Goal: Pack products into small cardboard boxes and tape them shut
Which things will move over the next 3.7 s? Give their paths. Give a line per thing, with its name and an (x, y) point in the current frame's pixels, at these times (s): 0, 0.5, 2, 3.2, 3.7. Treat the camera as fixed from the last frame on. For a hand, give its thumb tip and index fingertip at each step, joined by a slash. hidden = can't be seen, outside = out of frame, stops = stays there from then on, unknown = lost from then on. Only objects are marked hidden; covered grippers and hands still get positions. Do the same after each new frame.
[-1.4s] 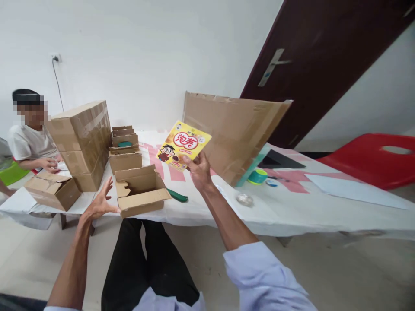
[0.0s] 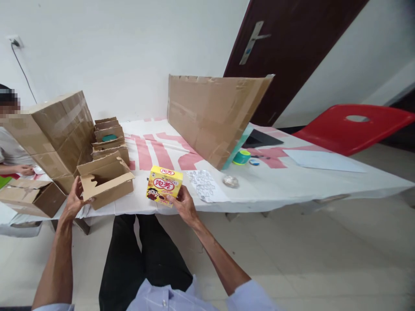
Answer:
yellow snack box: (164, 186) (120, 160) hidden hidden hidden
small cardboard box: (107, 181) (109, 191) (110, 163) (108, 149) (110, 155)
green utility knife: (156, 186) (156, 186) (156, 186) (156, 186) (151, 178)
left hand: (96, 198)/(79, 174) (90, 204)/(85, 179) (121, 167)/(121, 173) (122, 159)/(121, 159) (123, 194)/(125, 189)
right hand: (166, 195)/(172, 187) (126, 170)/(127, 160) (137, 180)/(134, 178) (136, 182)/(133, 179) (156, 186)/(154, 183)

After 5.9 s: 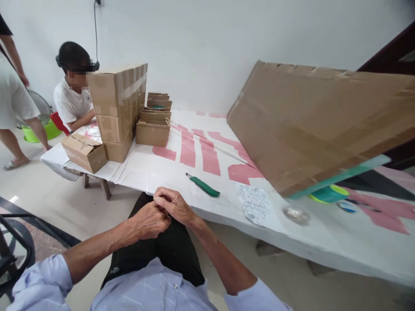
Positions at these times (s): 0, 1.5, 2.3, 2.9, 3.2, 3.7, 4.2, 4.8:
small cardboard box: (84, 152) (101, 162) (156, 171) (164, 172) stops
green utility knife: (204, 186) (200, 185) (200, 184) (202, 185) (194, 182) hidden hidden hidden
small white sticker: hidden hidden hidden (144, 175) (151, 175) (159, 173) hidden hidden
left hand: (161, 220)/(162, 224) (85, 151)/(77, 148) (135, 187)/(136, 160) (150, 193)/(140, 160) (155, 193)/(146, 159) (167, 190)/(154, 157) (167, 190)/(154, 159) (168, 191)/(157, 158)
right hand: (156, 199)/(160, 204) (205, 191)/(205, 186) (205, 191)/(206, 185) (205, 192)/(206, 186) (199, 173)/(194, 165) (161, 170)/(159, 171) stops

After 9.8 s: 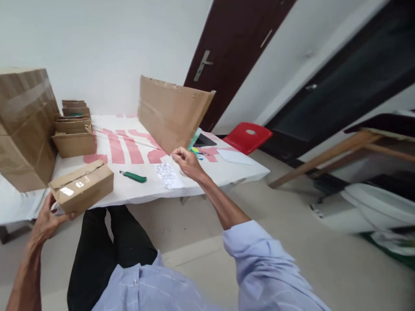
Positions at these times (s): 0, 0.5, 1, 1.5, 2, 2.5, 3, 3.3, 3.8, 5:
small cardboard box: (83, 187) (84, 184) (83, 183) (82, 183) (88, 184) (91, 191) (93, 192) stops
green utility knife: (134, 176) (134, 176) (134, 176) (134, 176) (134, 176) (134, 176) (132, 180) (132, 179) (98, 177) (132, 157)
small white sticker: (172, 155) (186, 175) (178, 173) (177, 175) (177, 175) hidden hidden hidden hidden hidden
left hand: (77, 209)/(62, 186) (82, 199)/(65, 176) (78, 194)/(64, 175) (77, 197)/(61, 177) (84, 202)/(67, 175) (78, 207)/(56, 181) (77, 207)/(66, 195) (79, 207)/(69, 192) (81, 211)/(71, 192) (78, 213)/(67, 187)
right hand: (171, 156)/(173, 159) (185, 178)/(185, 179) (179, 176)/(179, 177) (179, 178)/(177, 179) (178, 178)/(177, 178) (178, 180)/(176, 183) (138, 182)/(139, 179) (137, 181)/(138, 181) (100, 177)/(102, 178) (131, 159)/(133, 159)

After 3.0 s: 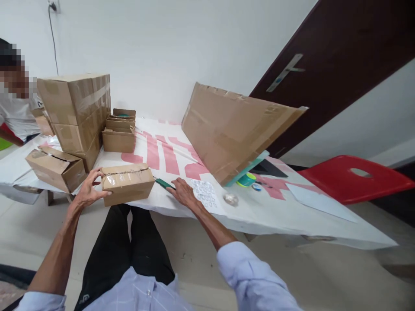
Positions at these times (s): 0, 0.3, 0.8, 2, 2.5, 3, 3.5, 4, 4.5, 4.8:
green utility knife: (164, 184) (164, 183) (137, 171) (173, 160) (163, 184) (167, 191) stops
left hand: (112, 192)/(104, 179) (113, 193)/(107, 177) (114, 197)/(109, 178) (111, 198)/(107, 172) (111, 197)/(106, 166) (112, 198)/(107, 167) (107, 195)/(106, 168) (110, 198)/(107, 170) stops
right hand: (170, 188)/(171, 185) (169, 187)/(170, 187) (138, 172)/(139, 174) (171, 163)/(172, 163) (164, 177)/(161, 174) (144, 200)/(142, 201) (140, 195)/(137, 194) (135, 192)/(131, 192) (122, 201)/(117, 196) (141, 185)/(139, 183)

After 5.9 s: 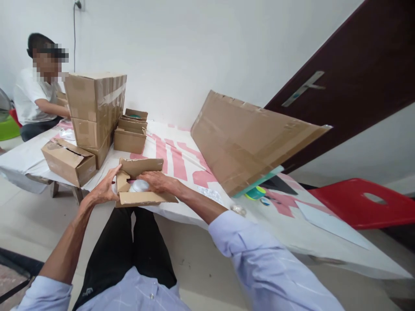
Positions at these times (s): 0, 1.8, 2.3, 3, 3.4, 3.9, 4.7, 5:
small cardboard box: (143, 185) (140, 183) (140, 183) (140, 183) (144, 190) (147, 185) (128, 164) (128, 161)
pack of wet wipes: (139, 186) (142, 144) (140, 154) (133, 122) (126, 141) (134, 146) (131, 148) hidden
left hand: (123, 198)/(122, 164) (130, 144)/(122, 127) (134, 145)/(129, 149) (126, 127)/(108, 105) (123, 145)/(109, 127) (132, 149)/(123, 136) (133, 175)/(129, 182) (132, 168)/(128, 176)
right hand: (144, 189)/(136, 182) (167, 145)/(158, 126) (154, 151)/(149, 155) (159, 161)/(160, 154) (162, 173)/(161, 177) (166, 171)/(162, 173) (157, 169)/(156, 168) (176, 197)/(178, 194)

